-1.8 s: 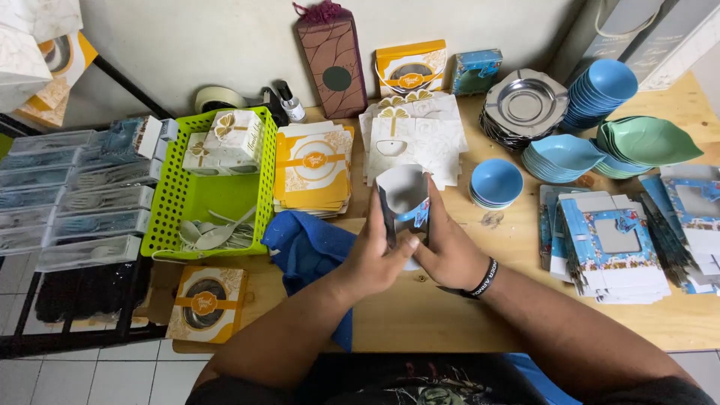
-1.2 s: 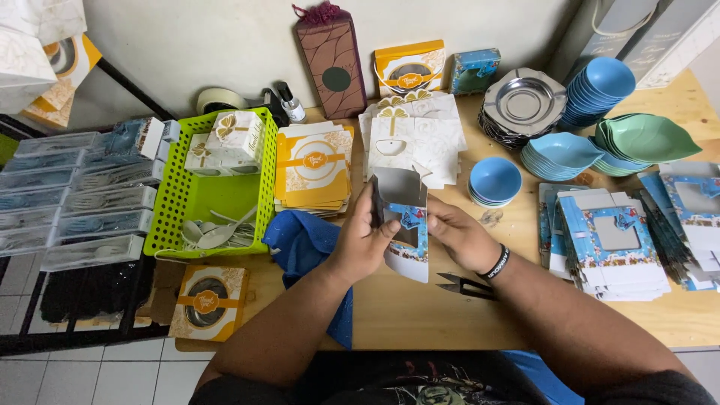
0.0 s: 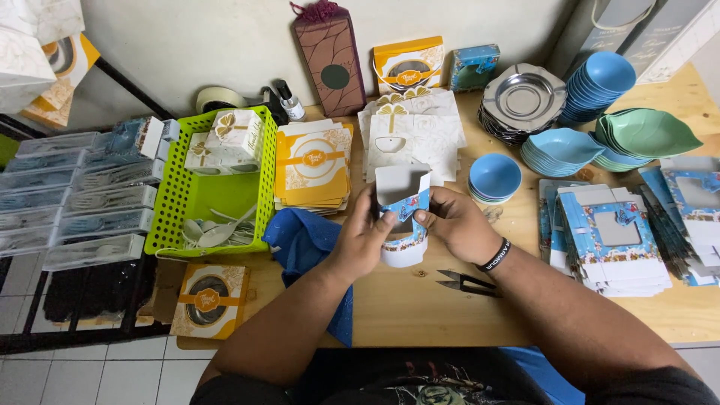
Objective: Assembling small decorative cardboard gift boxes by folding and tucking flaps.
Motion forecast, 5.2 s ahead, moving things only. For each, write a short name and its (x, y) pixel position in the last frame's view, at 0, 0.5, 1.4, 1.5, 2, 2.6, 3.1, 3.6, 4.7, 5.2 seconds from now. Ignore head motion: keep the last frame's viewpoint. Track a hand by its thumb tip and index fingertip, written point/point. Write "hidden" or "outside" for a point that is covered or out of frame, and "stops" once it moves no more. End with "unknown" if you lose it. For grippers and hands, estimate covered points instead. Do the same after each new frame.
blue patterned cardboard gift box with window: (403, 215) (406, 212) (413, 201) (413, 201) (414, 200) (410, 209) (414, 198) (419, 196) (403, 218) (407, 209)
left hand: (390, 214)/(388, 178) (381, 202)/(388, 185) (404, 212)/(405, 204) (402, 206)/(401, 215) (398, 204)/(395, 220) (380, 202)/(378, 223) (383, 198)/(377, 221) (381, 203)/(375, 225) (363, 199)/(372, 221) (371, 197)/(367, 224)
right hand: (411, 212)/(404, 205) (416, 206)/(412, 206) (428, 192)/(427, 199) (429, 193)/(430, 199) (435, 189)/(436, 197) (432, 200)/(437, 209) (434, 187)/(438, 202) (445, 190)/(446, 209) (413, 224)/(410, 230) (415, 212)/(412, 214)

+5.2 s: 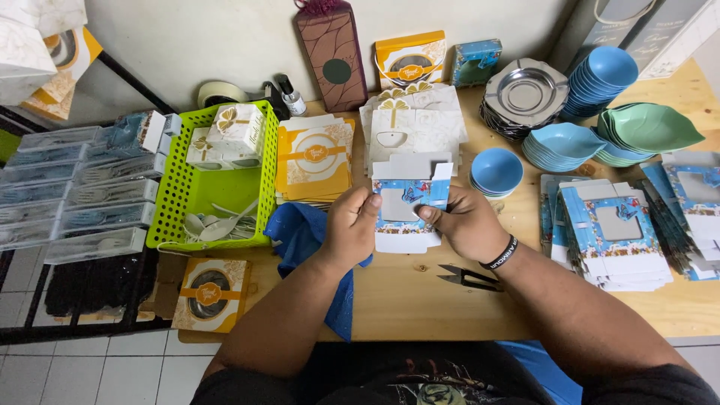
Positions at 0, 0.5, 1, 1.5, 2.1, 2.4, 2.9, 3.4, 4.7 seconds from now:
blue patterned cardboard gift box with window: (408, 204) (407, 197) (406, 207) (402, 204) (391, 200) (409, 201) (407, 197) (407, 205) (399, 233)
left hand: (373, 191)/(369, 219) (376, 184)/(387, 206) (382, 203)/(398, 175) (379, 203)/(389, 178) (361, 183)/(373, 163) (358, 182)/(393, 174) (386, 209)/(374, 170) (383, 207)/(373, 167) (371, 224)/(420, 207)
right hand: (416, 207)/(413, 208) (418, 197)/(416, 187) (424, 204)/(414, 171) (425, 207)/(435, 156) (429, 211)/(410, 170) (428, 221)/(411, 185) (430, 204)/(446, 155) (424, 208)/(419, 192) (435, 220)/(432, 226)

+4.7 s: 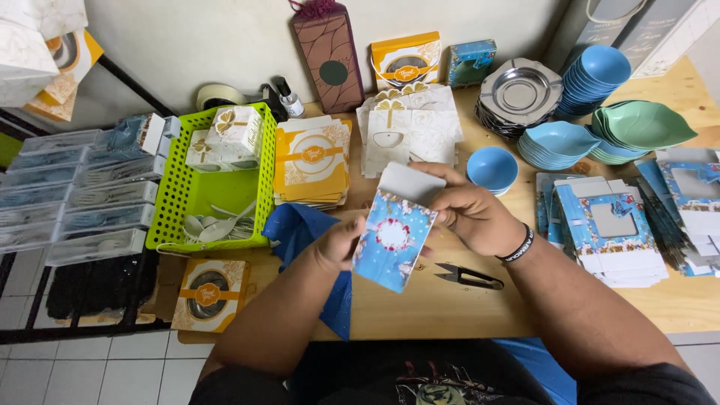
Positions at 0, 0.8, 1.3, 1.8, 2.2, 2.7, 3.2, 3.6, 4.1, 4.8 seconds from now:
blue patterned cardboard gift box with window: (396, 231) (387, 212) (392, 215) (393, 214) (389, 216) (393, 221) (405, 227) (399, 215) (408, 212) (412, 223)
left hand: (367, 221)/(416, 204) (416, 234)/(383, 171) (407, 225)/(386, 179) (408, 237)/(390, 177) (411, 234)/(387, 176) (399, 241)/(399, 180) (408, 258)/(419, 193) (393, 226)/(388, 187) (386, 214)/(383, 191) (390, 215)/(389, 199)
right hand: (431, 217)/(429, 223) (405, 250)/(402, 242) (410, 229)/(405, 226) (417, 236)/(415, 247) (412, 246)/(401, 225) (423, 239)/(411, 232) (432, 205)/(433, 203) (421, 216)/(427, 183) (424, 202)/(423, 197) (434, 193)/(441, 173)

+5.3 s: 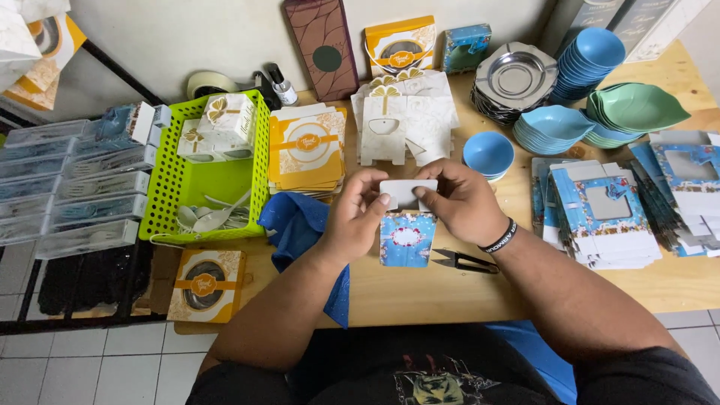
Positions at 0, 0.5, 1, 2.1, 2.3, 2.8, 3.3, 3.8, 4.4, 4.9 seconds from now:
blue patterned cardboard gift box with window: (407, 226) (406, 250) (401, 246) (401, 237) (402, 237) (409, 210) (408, 210) (398, 207) stops
left hand: (385, 197)/(384, 178) (386, 205)/(386, 206) (392, 207)/(395, 203) (389, 211)/(385, 213) (399, 213)/(395, 215) (416, 231)/(397, 176) (422, 236)/(393, 176) (409, 227)/(374, 158) stops
right hand: (416, 192)/(416, 181) (409, 207)/(409, 208) (406, 206)/(406, 211) (408, 208)/(415, 219) (404, 216)/(406, 218) (436, 179)/(432, 184) (422, 192)/(423, 192) (420, 202)/(406, 187) (422, 197)/(406, 181) (418, 201)/(416, 197)

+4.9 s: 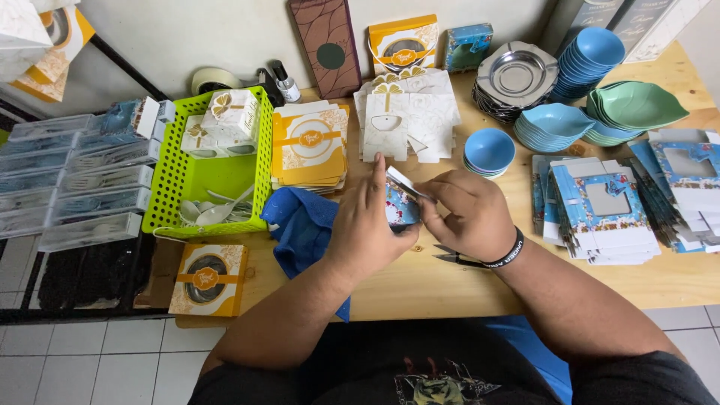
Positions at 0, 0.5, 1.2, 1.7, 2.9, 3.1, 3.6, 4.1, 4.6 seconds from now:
blue patterned cardboard gift box with window: (402, 200) (402, 200) (399, 201) (395, 195) (398, 175) (389, 170) (404, 173) (399, 175) (403, 193)
left hand: (414, 222)/(380, 150) (411, 223)/(381, 152) (413, 222)/(381, 152) (411, 216)/(367, 147) (356, 171)/(374, 160) (371, 177)/(378, 150) (377, 192)/(386, 162) (376, 190)/(368, 151) (369, 189)/(376, 156)
right hand: (421, 195)/(419, 190) (422, 188)/(419, 187) (422, 193)/(407, 191) (421, 189)/(405, 183) (427, 190)/(415, 195) (409, 220)/(403, 213) (431, 183)/(433, 144) (423, 191)/(420, 153) (426, 193)/(424, 200)

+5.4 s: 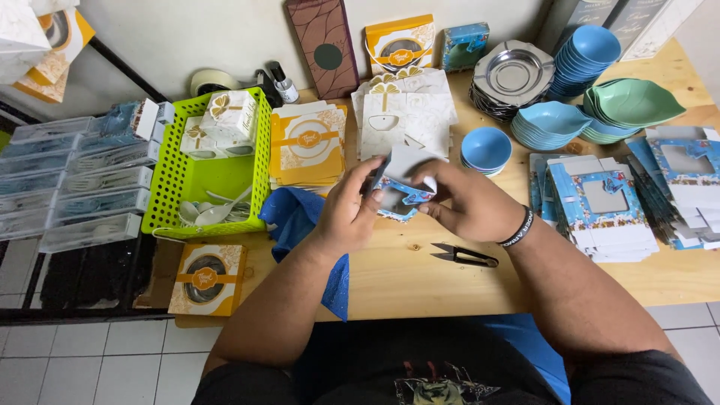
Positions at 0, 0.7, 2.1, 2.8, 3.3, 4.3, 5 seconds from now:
blue patterned cardboard gift box with window: (404, 187) (402, 198) (389, 196) (386, 187) (395, 200) (404, 192) (403, 214)
left hand: (375, 189)/(379, 157) (396, 224)/(415, 195) (406, 220)/(382, 159) (408, 219)/(383, 151) (400, 216)/(408, 193) (387, 185)/(376, 180) (388, 185)/(394, 185)
right hand: (414, 205)/(409, 179) (429, 198)/(435, 181) (402, 220)/(408, 228) (407, 218)/(400, 207) (408, 203)/(411, 177) (421, 174)/(421, 163) (414, 180)/(413, 190)

